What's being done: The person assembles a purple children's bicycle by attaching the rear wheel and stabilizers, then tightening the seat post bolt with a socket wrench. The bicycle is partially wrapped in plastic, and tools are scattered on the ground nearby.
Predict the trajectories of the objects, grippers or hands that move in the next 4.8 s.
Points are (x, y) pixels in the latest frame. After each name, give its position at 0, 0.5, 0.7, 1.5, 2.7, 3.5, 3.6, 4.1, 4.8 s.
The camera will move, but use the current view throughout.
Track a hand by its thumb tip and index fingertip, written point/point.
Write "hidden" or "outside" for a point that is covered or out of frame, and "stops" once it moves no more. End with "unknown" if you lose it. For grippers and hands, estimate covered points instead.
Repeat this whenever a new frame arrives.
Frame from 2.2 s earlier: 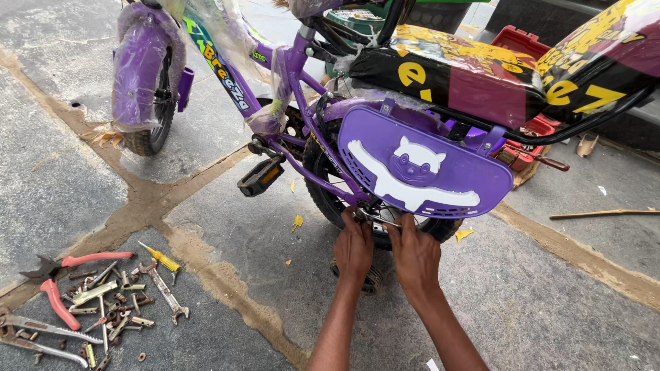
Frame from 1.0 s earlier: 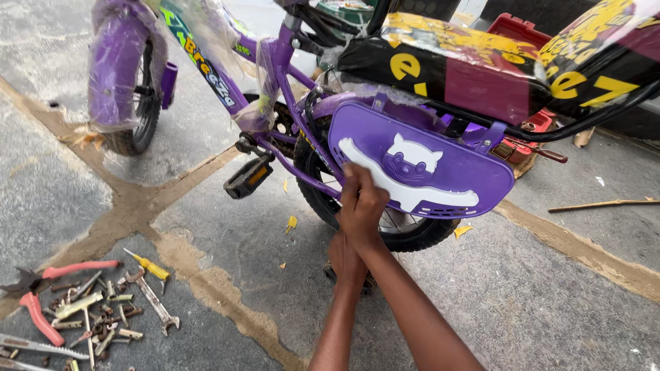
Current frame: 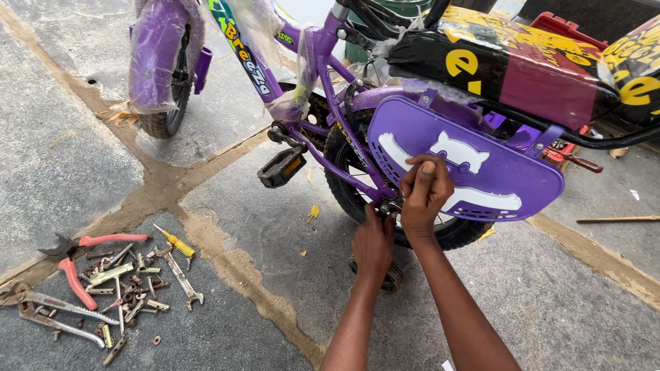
shiny silver open-ended spanner: (398, 205) hidden hidden hidden hidden hidden hidden (305, 134) (305, 149)
black bicycle pedal: (283, 167) (283, 167) (283, 167) (283, 167) (283, 167) (283, 167) (283, 167) (278, 138) (286, 163)
left hand: (391, 213)/(376, 204) (394, 225)/(382, 232) (393, 219)/(382, 232) (389, 213)/(378, 209) (393, 216)/(381, 214) (374, 168)/(373, 156) (356, 156)/(355, 147) (308, 155)/(279, 115) (294, 180)/(277, 142)
right hand: (428, 161)/(406, 165) (365, 161)/(359, 177) (341, 157)/(350, 175) (392, 196)/(401, 205) (373, 162)/(386, 180) (358, 85)/(358, 111) (323, 86)/(332, 91) (334, 141)/(336, 142) (328, 152)/(330, 157)

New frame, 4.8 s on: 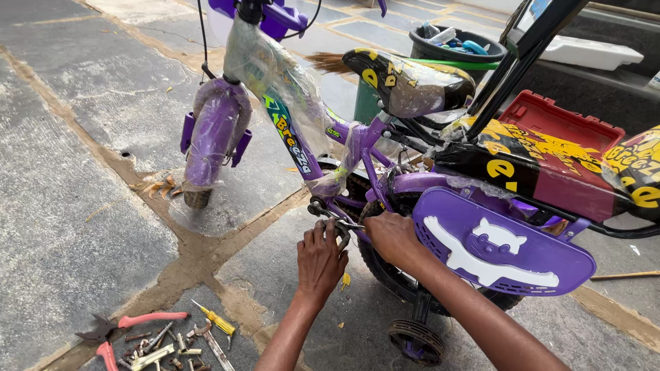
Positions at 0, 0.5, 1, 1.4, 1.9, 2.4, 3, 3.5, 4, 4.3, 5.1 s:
shiny silver open-ended spanner: (354, 226) (357, 236) (354, 231) (350, 225) (349, 229) (352, 233) (356, 237) (303, 317) outside stops
metal T-handle socket wrench: (155, 360) (155, 360) (155, 360) (155, 360) (155, 360) (155, 360) (155, 360) (155, 360) (155, 360) (155, 360) (177, 352)
left hand: (344, 254)/(329, 221) (344, 248)/(317, 216) (345, 236)/(333, 218) (337, 235)/(335, 225) (338, 235)/(335, 220) (339, 237)/(338, 222) (327, 258)/(348, 225) (218, 350)/(220, 332) outside/(158, 370) (156, 366)/(164, 358) (162, 349)/(164, 338)
right hand: (375, 229)/(376, 233) (364, 248)/(365, 239) (370, 241)/(364, 232) (363, 228)/(364, 231) (353, 237)/(354, 226) (356, 222)/(360, 219) (358, 238)/(361, 231) (304, 320)/(307, 322) (237, 334)/(241, 343) (231, 314)/(229, 312) (196, 361)/(197, 352)

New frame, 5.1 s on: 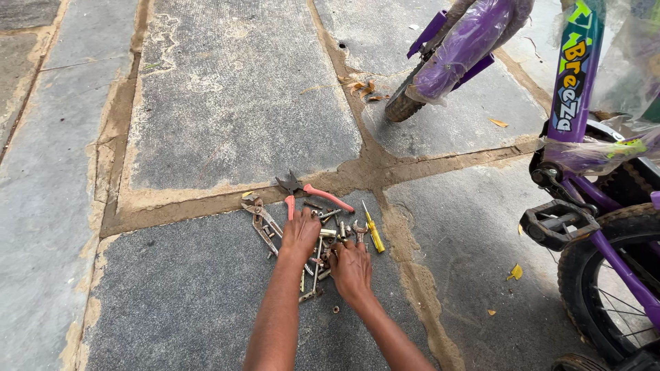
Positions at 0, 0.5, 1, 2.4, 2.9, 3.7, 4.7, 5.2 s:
metal T-handle socket wrench: (323, 241) (329, 237) (364, 232) outside outside outside outside outside
left hand: (306, 231)/(310, 223) (312, 232)/(333, 217) (363, 232)/(376, 215) (616, 348)/(617, 343) (657, 367)/(645, 367) outside/(650, 367) (656, 355)/(653, 340) (651, 339)/(652, 333)
right hand: (333, 258)/(335, 251) (340, 246)/(341, 246) (359, 236)/(347, 241) outside outside outside outside outside

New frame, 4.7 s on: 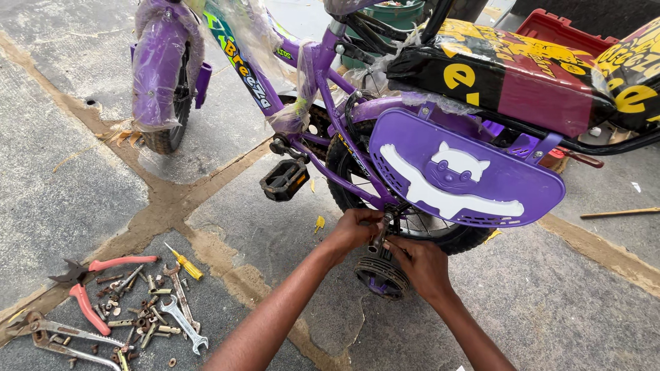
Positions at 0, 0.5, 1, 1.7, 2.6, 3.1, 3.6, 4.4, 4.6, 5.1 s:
metal T-handle socket wrench: (381, 235) (381, 230) (382, 225) (382, 228) (380, 225) (380, 224) (393, 238) (374, 145) (351, 141) (328, 91)
left hand: (381, 226)/(382, 217) (377, 218)/(380, 213) (387, 229)/(378, 207) (376, 210)/(379, 212) (377, 239)/(378, 217) (377, 245)/(363, 216) (376, 250)/(386, 238) (318, 157)/(318, 154) (331, 126)/(336, 118) (305, 73)/(321, 72)
right hand: (388, 246)/(388, 237) (390, 243)/(390, 235) (389, 247)/(389, 248) (387, 239)/(392, 230) (385, 231)/(383, 228) (383, 229)/(388, 228) (398, 246)/(398, 224) (407, 153)/(384, 131) (377, 148)/(355, 125) (335, 104)/(342, 90)

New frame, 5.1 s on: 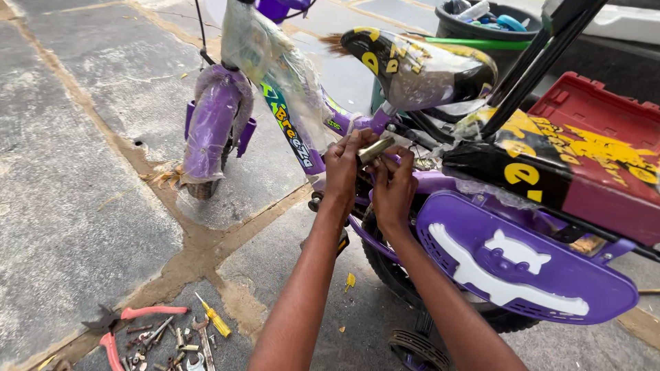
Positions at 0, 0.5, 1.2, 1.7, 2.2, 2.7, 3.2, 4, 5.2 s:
metal T-handle socket wrench: (375, 150) (377, 130) (384, 130) (386, 128) (380, 122) (380, 122) (381, 124) (387, 122) (353, 109)
left hand: (356, 132)/(370, 131) (379, 133)/(376, 113) (385, 130)/(386, 116) (387, 129)/(384, 112) (385, 126)/(377, 113) (382, 128)/(375, 115) (374, 136)/(376, 120) (373, 139)/(387, 127) (388, 135)/(391, 110)
right hand: (380, 163)/(389, 152) (383, 142)/(388, 137) (383, 146)/(391, 136) (387, 149)/(382, 149) (417, 155)/(400, 129) (437, 131)/(441, 102) (439, 136)/(440, 126) (436, 137)/(440, 128) (435, 133)/(438, 123)

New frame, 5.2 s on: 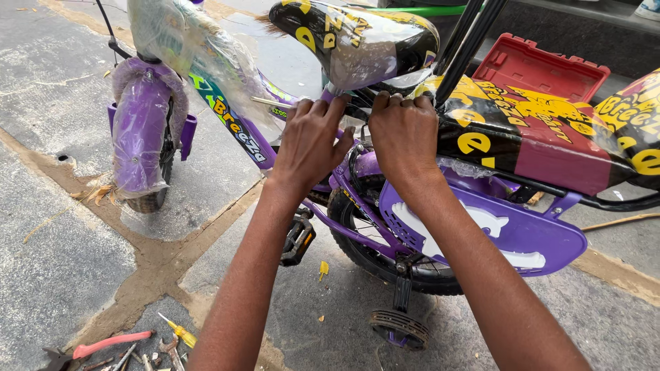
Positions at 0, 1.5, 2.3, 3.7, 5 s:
metal T-handle socket wrench: (299, 107) (304, 114) (329, 156) (337, 125) (342, 118)
left hand: (343, 128)/(340, 101) (342, 118)/(341, 123) (344, 161)/(325, 133) (348, 124)/(336, 112) (351, 117)/(339, 114)

